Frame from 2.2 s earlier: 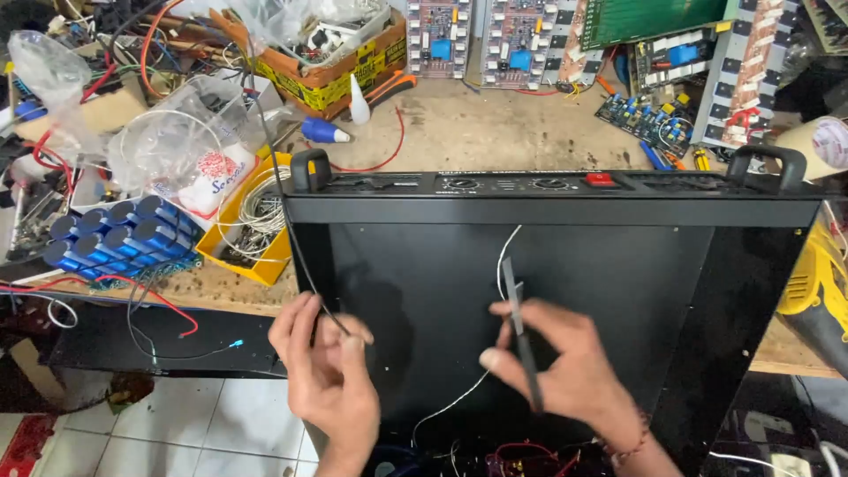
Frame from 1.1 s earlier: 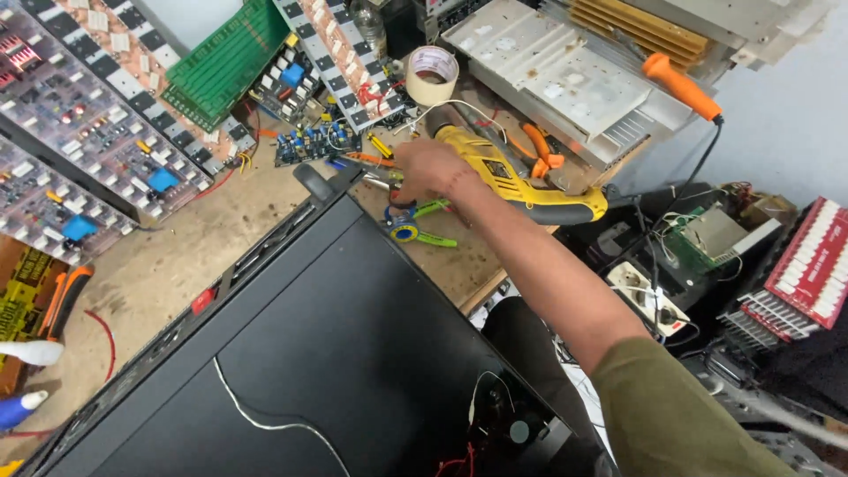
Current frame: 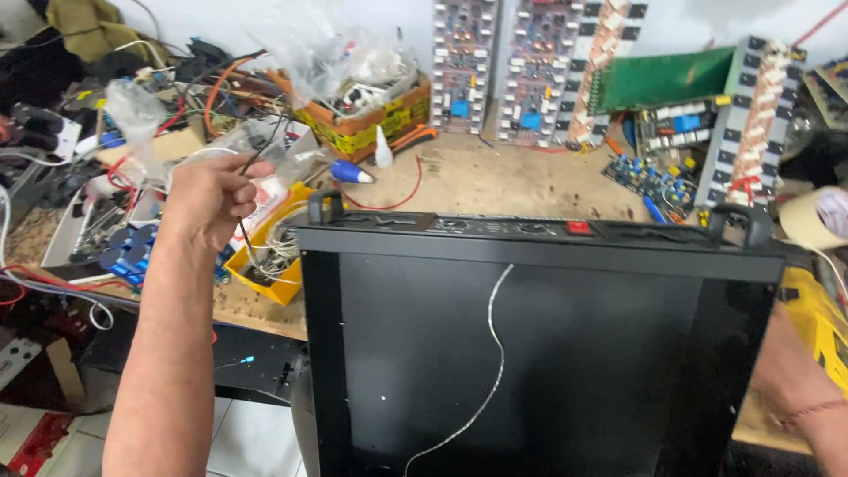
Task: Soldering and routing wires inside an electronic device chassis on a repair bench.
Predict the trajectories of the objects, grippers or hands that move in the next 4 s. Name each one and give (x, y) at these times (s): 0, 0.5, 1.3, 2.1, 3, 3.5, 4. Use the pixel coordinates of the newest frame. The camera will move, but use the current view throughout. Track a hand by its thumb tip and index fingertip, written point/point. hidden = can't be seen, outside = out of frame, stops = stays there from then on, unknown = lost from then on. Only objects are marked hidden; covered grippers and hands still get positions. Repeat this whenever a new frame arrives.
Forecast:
black wire: (245, 228) (228, 165) (145, 173) (148, 202) (114, 187) (111, 194) (135, 194)
green-handled wire cutters: hidden hidden (179, 245) (197, 245) (193, 232) (184, 234) (190, 220)
left hand: (247, 183)/(258, 158) (219, 184)/(227, 165) (115, 189)/(143, 164) (123, 210)/(160, 194) (86, 197)/(137, 187) (87, 202)/(136, 201) (101, 196)/(141, 198)
right hand: (781, 322)/(773, 293) (668, 312)/(660, 305) (161, 233)/(180, 270) (184, 237)/(197, 277) (173, 215)/(184, 229) (162, 217)/(182, 245) (173, 213)/(212, 257)

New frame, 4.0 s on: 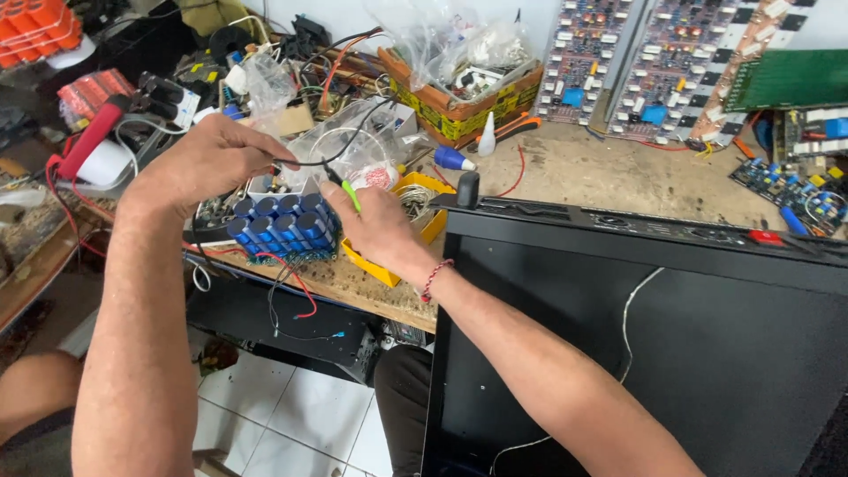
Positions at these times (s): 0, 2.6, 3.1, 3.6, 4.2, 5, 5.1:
green-handled wire cutters: (346, 193) (793, 280) hidden hidden hidden hidden hidden
right hand: (324, 185)/(354, 232) outside/(844, 269) unknown

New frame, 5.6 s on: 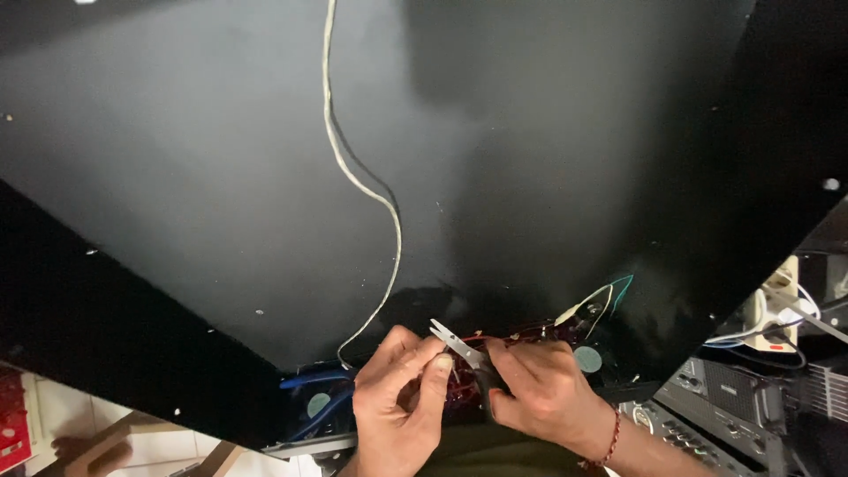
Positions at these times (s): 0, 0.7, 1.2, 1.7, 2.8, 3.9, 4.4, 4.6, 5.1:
scissors with red and black handles: (476, 360) (475, 364) (485, 366) (521, 449) (544, 319) (540, 346) stops
left hand: (444, 359)/(449, 342) (442, 361)/(459, 375) (451, 359)/(467, 373) (460, 436)/(471, 449) (468, 390)/(486, 387) (498, 380)/(493, 375) (504, 345)/(425, 242) (638, 343)/(675, 283) outside
right hand: (508, 376)/(488, 345) (497, 373)/(486, 337) (508, 378)/(493, 356) outside/(533, 438) (564, 363)/(572, 302) (533, 404)/(547, 417) outside outside outside

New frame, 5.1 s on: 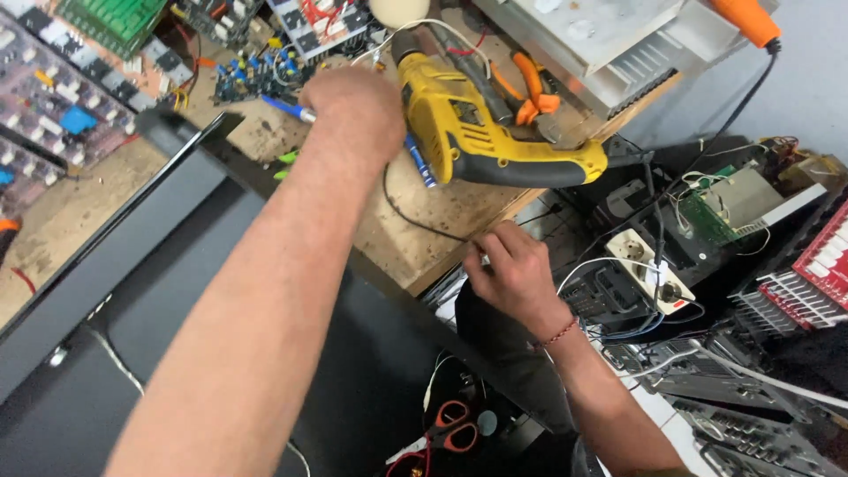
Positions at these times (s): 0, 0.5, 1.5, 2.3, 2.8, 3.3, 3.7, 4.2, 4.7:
black wire: (401, 215) (386, 164) stops
blue solder spool: hidden hidden (487, 275) (594, 351) hidden hidden hidden hidden hidden
orange-handled soldering iron: (738, 12) (738, 12) (738, 12) (738, 12) (661, 147) (605, 246) (570, 307) (534, 315) (528, 312)
left hand: (375, 136)/(371, 99) (352, 145)/(347, 150) (507, 259)/(488, 258) (586, 322)/(606, 341) (453, 281)/(456, 291) (390, 233)/(395, 244) (409, 228)/(405, 237) (397, 220)/(410, 220) (390, 220)/(407, 225)
right hand: (476, 242)/(484, 252) (545, 198)/(542, 190) (554, 233)/(540, 235) (606, 216)/(605, 214) unknown

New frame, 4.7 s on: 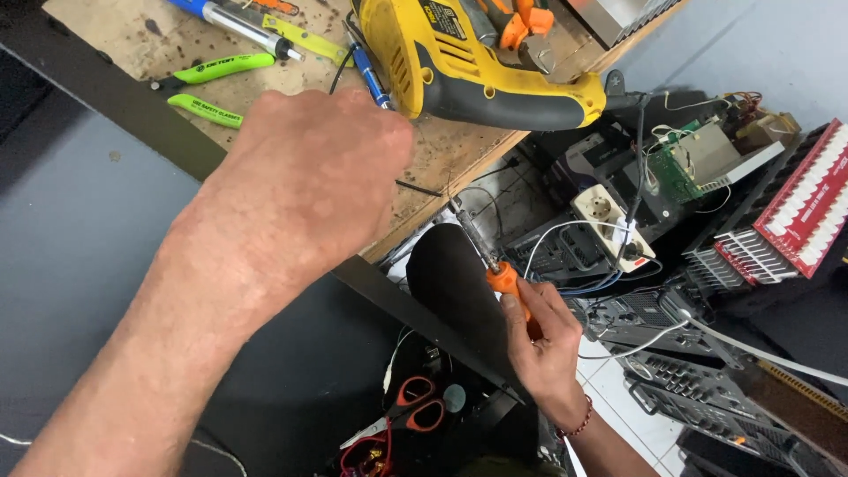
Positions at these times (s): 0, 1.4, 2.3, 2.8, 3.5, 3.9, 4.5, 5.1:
orange-handled soldering iron: (504, 280) (505, 280) (506, 280) (524, 274) (543, 268) (551, 267) stops
left hand: (342, 166)/(366, 174) (349, 176)/(368, 179) (348, 175)/(369, 180) (346, 174)/(370, 183) (357, 177)/(382, 178) stops
right hand: (508, 300)/(510, 276) (508, 299)/(514, 275) (507, 299)/(521, 277) (528, 295)/(539, 272) (556, 285)/(567, 257) stops

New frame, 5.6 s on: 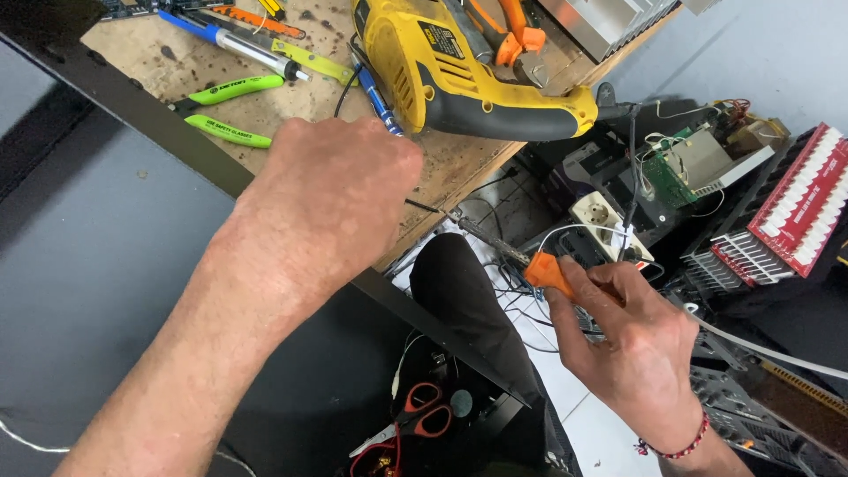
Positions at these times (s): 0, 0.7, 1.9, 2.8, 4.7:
orange-handled soldering iron: (543, 270) (543, 270) (541, 270) (541, 270) (578, 273)
left hand: (356, 194)/(380, 190) (356, 197)/(381, 197) (363, 194)/(378, 202) (360, 200)/(379, 211) unknown
right hand: (557, 289)/(566, 263) (554, 287)/(565, 263) (553, 288)/(563, 262) (554, 288)/(565, 263) (581, 293)/(596, 269)

